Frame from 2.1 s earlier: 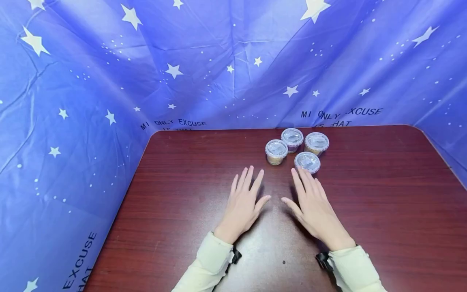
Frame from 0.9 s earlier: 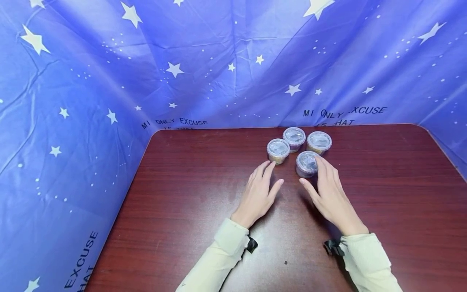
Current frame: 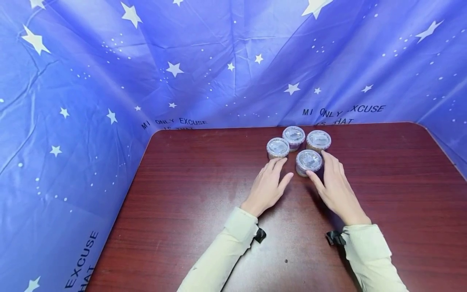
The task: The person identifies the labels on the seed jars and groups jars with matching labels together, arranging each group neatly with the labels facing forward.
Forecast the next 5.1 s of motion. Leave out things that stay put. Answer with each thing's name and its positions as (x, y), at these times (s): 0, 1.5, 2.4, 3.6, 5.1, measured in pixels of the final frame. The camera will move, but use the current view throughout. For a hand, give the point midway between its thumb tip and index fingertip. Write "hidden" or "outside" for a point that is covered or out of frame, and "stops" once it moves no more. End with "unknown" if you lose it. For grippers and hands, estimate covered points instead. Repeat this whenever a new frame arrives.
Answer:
small clear seed jar with purple label: (309, 163) (308, 163) (308, 163) (291, 166) (274, 171)
left hand: (293, 166) (305, 160) (306, 159) (288, 161) (268, 164)
right hand: (320, 161) (322, 159) (323, 158) (305, 161) (287, 166)

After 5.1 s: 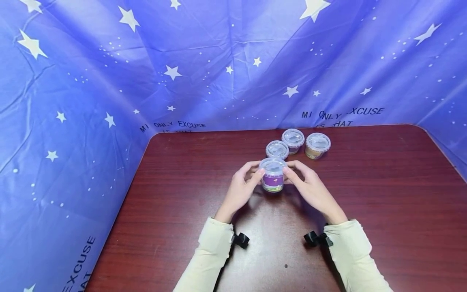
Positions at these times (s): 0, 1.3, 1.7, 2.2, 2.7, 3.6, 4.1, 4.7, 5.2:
right hand: (286, 169) (278, 172) (280, 170) (279, 169) (277, 166) stops

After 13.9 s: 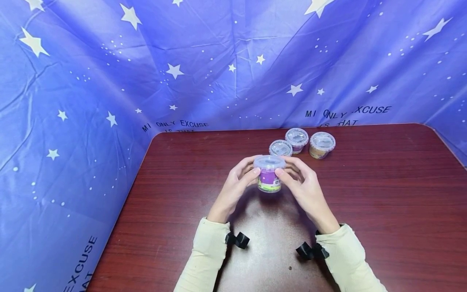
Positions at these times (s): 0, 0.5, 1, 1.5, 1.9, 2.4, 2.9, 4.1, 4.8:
small clear seed jar with purple label: (269, 174) (269, 173) (268, 173) (266, 173) (266, 175) (268, 174) (267, 174) (256, 173) (245, 168)
left hand: (264, 163) (266, 165) (268, 166) (265, 165) (266, 166) (264, 164) (264, 164) (252, 163) (241, 161)
right hand: (281, 164) (281, 165) (280, 167) (281, 165) (280, 165) (280, 165) (280, 165) (268, 165) (255, 161)

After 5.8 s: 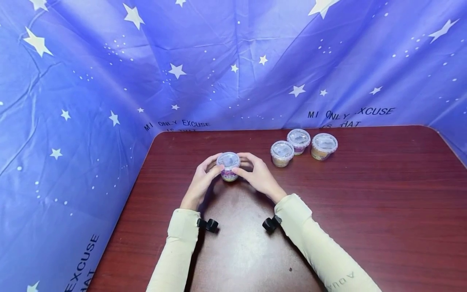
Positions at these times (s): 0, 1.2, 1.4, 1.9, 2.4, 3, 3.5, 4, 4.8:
left hand: (226, 160) (221, 159) (220, 158) (216, 154) (214, 151) (228, 159) (244, 169) (258, 168) (269, 159)
right hand: (237, 163) (230, 164) (229, 163) (234, 158) (242, 156) (253, 161) (268, 166) (283, 167) (298, 159)

